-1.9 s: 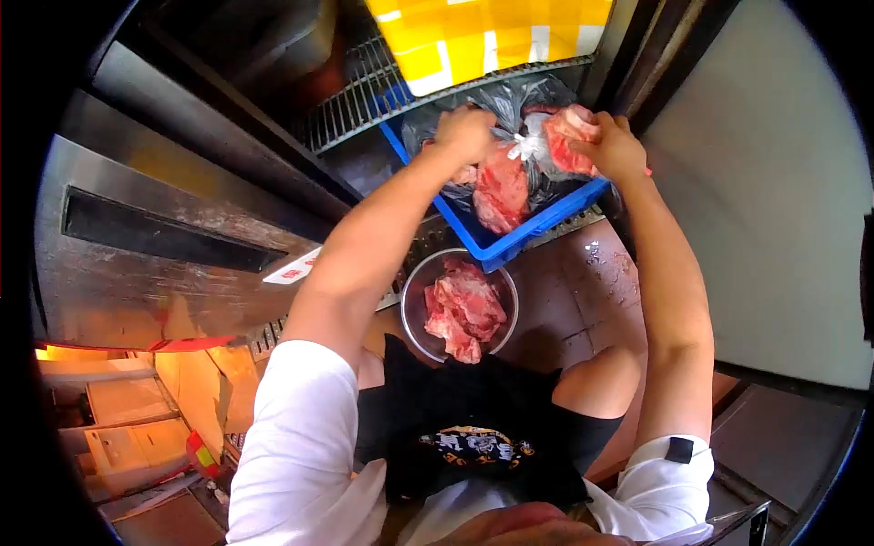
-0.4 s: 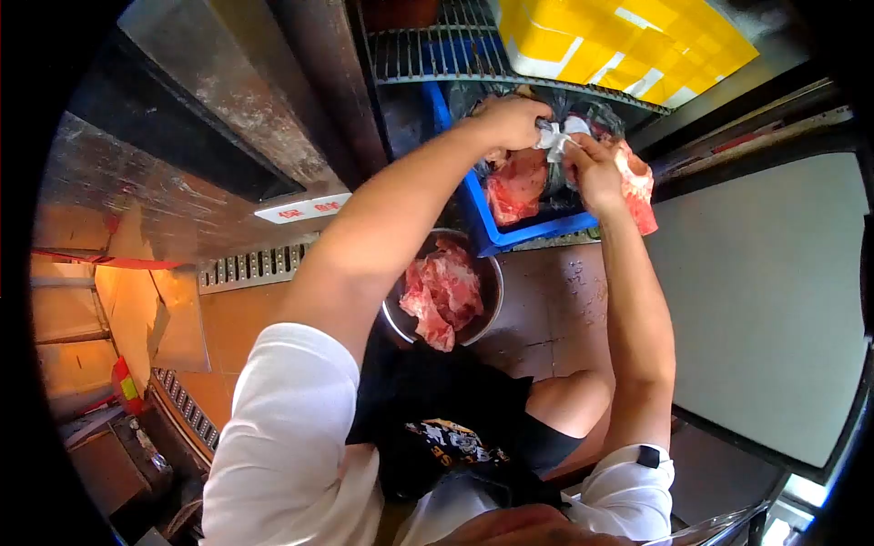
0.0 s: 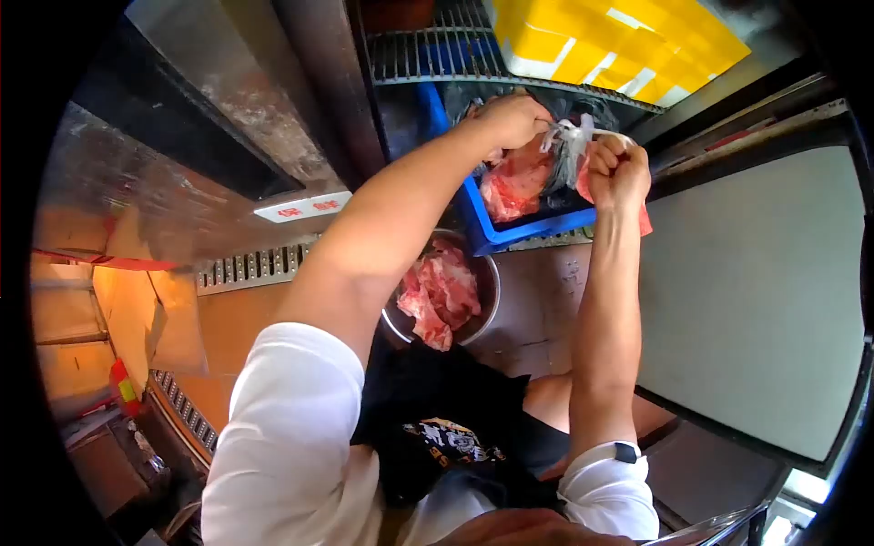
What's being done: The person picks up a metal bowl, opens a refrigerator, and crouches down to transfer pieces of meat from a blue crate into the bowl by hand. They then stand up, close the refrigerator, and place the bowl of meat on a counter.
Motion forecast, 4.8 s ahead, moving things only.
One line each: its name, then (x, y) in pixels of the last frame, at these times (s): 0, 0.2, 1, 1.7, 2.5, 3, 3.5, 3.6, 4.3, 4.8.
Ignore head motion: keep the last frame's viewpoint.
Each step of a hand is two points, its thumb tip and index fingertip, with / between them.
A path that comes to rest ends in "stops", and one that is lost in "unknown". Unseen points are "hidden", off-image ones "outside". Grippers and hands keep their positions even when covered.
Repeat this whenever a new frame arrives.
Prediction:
white plastic tie strip: (574, 135) (573, 129) (571, 155) (575, 149) (580, 125) (595, 134) (574, 105) (570, 104) (546, 119) (537, 137)
black plastic bag of meat: (560, 157) (560, 154) (552, 150) (553, 159) (556, 146) (556, 139) (543, 132) (539, 133) (547, 143) (555, 137)
left hand: (544, 127)/(546, 122) (539, 121)/(537, 121) (557, 138)/(558, 135) (565, 140)/(561, 131) (555, 103)/(554, 100) (554, 114)/(552, 111) (539, 116)/(534, 111) (537, 114)/(534, 106) (533, 127)/(543, 120) (517, 129)/(528, 125)
right hand: (619, 138)/(617, 147) (640, 127)/(641, 140) (585, 113)/(580, 124) (591, 136)/(586, 131) (606, 161)/(619, 142) (561, 143)/(564, 133) (549, 109)/(552, 108) (551, 110)/(552, 108) (553, 112)/(556, 115) (571, 136)/(564, 139)

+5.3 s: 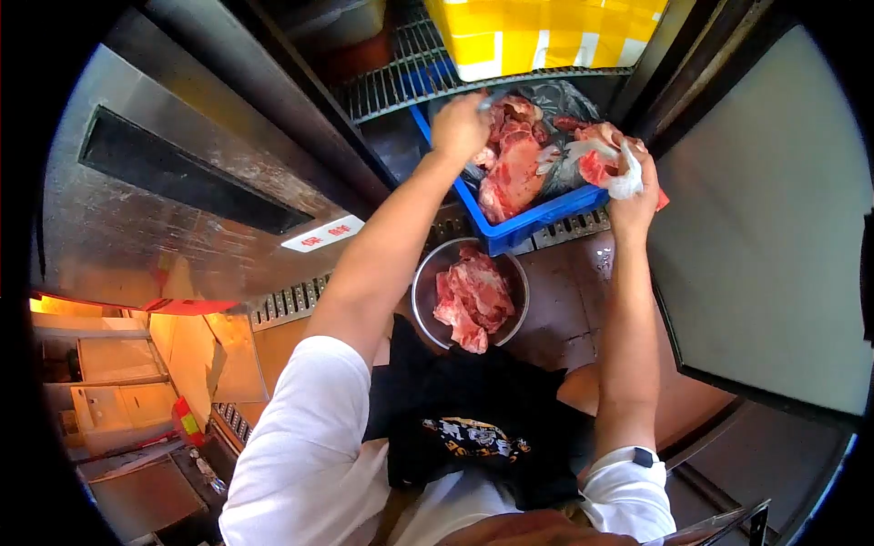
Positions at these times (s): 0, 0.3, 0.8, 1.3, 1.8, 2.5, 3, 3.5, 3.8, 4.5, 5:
white plastic tie strip: (625, 175) (551, 212) (581, 321) (585, 337) stops
black plastic bag of meat: (533, 130) (515, 128) (510, 135) (507, 129) (504, 130) (507, 128) (505, 126) (502, 126) (513, 124) (507, 140) (510, 122)
pale knuckle bone: hidden (518, 106) (518, 106) (518, 106) (507, 107) (507, 146) (511, 157) (520, 99) (531, 103) (531, 103) hidden
left hand: (487, 114)/(480, 104) (432, 82)/(432, 82) (438, 95)/(417, 74) (444, 113)/(431, 108) (456, 125)/(441, 109) (453, 113)/(438, 105) (452, 110)/(437, 105) (450, 110)/(434, 104) (453, 113)/(436, 101) (443, 121)/(432, 100) (449, 118)/(439, 103)
right hand: (603, 159)/(613, 148) (578, 195)/(565, 182) (585, 306)/(576, 297) (490, 152)/(480, 140) (511, 108)/(512, 86) (542, 161)/(539, 143) (532, 190)/(531, 150) (533, 105)/(537, 86) (470, 139)/(460, 124) (464, 95)/(471, 88) (527, 112)/(541, 111)

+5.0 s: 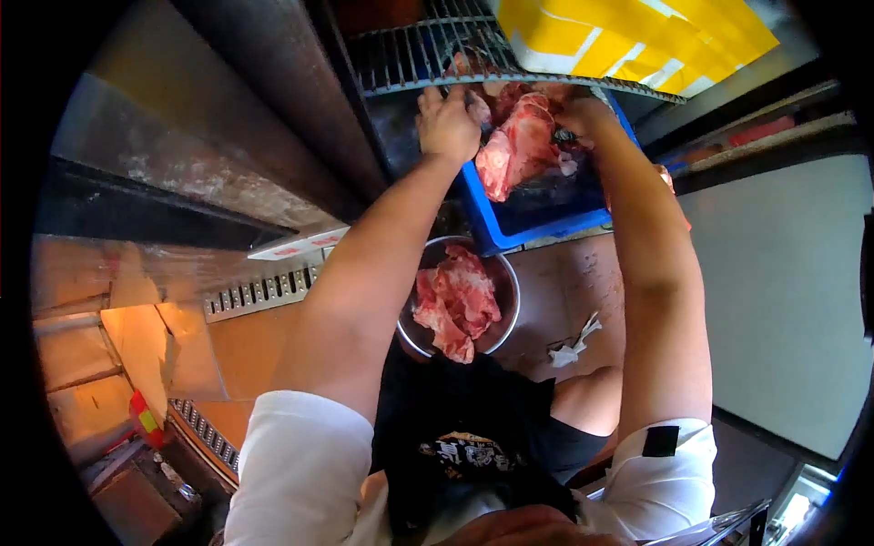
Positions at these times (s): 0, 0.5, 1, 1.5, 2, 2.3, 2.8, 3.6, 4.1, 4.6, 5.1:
fatty slab of pork ribs: (665, 184) (665, 184) (665, 184) (665, 184) (665, 184) (665, 184) (665, 184) (624, 187) (655, 171) (549, 113) (454, 135)
long flat meaty bone: (518, 146) (513, 142) (511, 168) (509, 171) (511, 170) (509, 170) (530, 169) (547, 177) stops
left hand: (473, 104)/(462, 83) (462, 95)/(451, 72) (502, 107)/(483, 104) (492, 111)/(476, 112) (496, 109)/(478, 109) (487, 104)/(476, 106) (481, 106)/(475, 107) (507, 141)/(514, 128) (520, 158)/(506, 160) (516, 174)/(510, 168) (531, 168)/(509, 121)
right hand: (555, 111)/(567, 111) (548, 136)/(556, 115) (541, 119)/(541, 108) (563, 104)/(562, 79) (562, 123)/(571, 112) (524, 114)/(532, 95) (557, 140)/(559, 127) (612, 193)/(601, 146) (658, 207)/(682, 155) (585, 131)/(586, 98) (560, 118)/(548, 114)

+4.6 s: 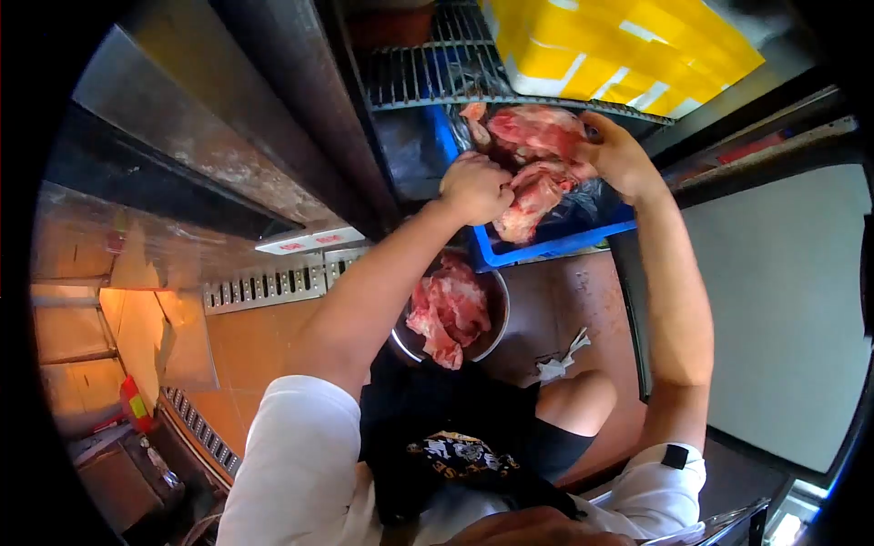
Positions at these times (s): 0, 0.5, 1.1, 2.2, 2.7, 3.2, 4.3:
fatty slab of pork ribs: (539, 134) (452, 151) (416, 165) stops
long flat meaty bone: (537, 195) (537, 195) (549, 198) (553, 203) (557, 207) (554, 216) (554, 216)
left hand: (508, 189)/(502, 184) (521, 184)/(503, 140) (523, 212)/(518, 188) (508, 214)/(529, 196) (503, 213)/(524, 200) (500, 196)/(511, 185) (495, 178)/(500, 160)
right hand: (571, 151)/(576, 120) (554, 139)/(543, 134) (561, 162)/(565, 147) (540, 145)/(536, 148) (536, 146)/(531, 150) (544, 121)/(537, 115) (571, 160)/(564, 159)

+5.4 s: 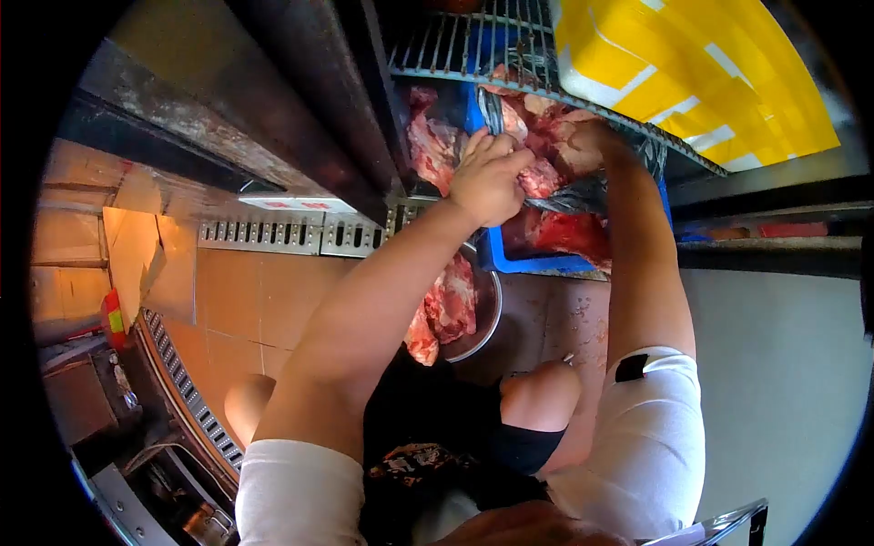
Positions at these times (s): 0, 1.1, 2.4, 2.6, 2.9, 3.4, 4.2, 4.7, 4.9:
black plastic bag of meat: (557, 150) (583, 165) stops
fatty slab of pork ribs: (430, 143) (430, 143) (430, 143) (445, 140) (444, 136) (404, 264) (418, 274) stops
long flat meaty bone: (563, 235) (563, 235) (557, 243) (557, 247) (559, 252) (562, 254) (564, 250) stops
left hand: (513, 180)/(530, 157) (509, 172)/(528, 156) (440, 205)/(432, 187) (457, 128)/(443, 121) (438, 114)/(433, 110) (401, 262)/(389, 247) (462, 367)/(463, 328) (461, 402)/(465, 392) (522, 362)/(532, 353)
right hand: (572, 136)/(567, 122) (617, 207)/(615, 190) (595, 237)/(602, 229) (591, 249)/(598, 240) (591, 255)/(600, 249) (587, 252)/(594, 241) (583, 263)/(589, 250) (591, 257)/(598, 243) (596, 251)/(604, 242)

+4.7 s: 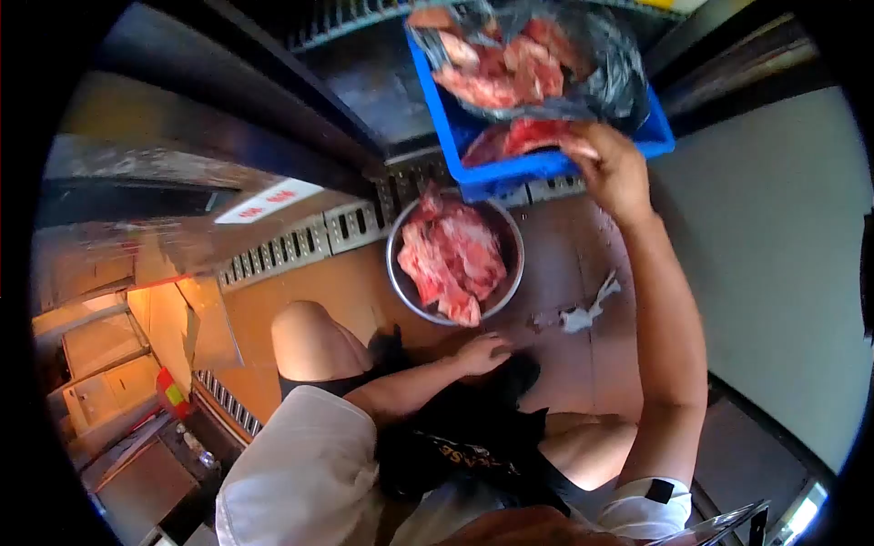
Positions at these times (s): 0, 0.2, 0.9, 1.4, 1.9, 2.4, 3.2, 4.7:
long flat meaty bone: (533, 139) (530, 137) (606, 42) (574, 46) (581, 39) (568, 61) (536, 132) (463, 256)
left hand: (508, 352)/(510, 340) (539, 282)/(546, 269) (487, 152)/(481, 124) (483, 167)/(484, 160) (488, 165)/(487, 160) (485, 163)/(488, 153) (414, 194)/(418, 182) (440, 255)/(424, 230)
right hand: (571, 145)/(572, 127) (574, 137)/(578, 124) (693, 66)/(701, 62) (643, 48)/(657, 46) (633, 57)/(644, 63) (630, 108)/(616, 71) (559, 134)/(571, 137) (519, 225)/(539, 195)

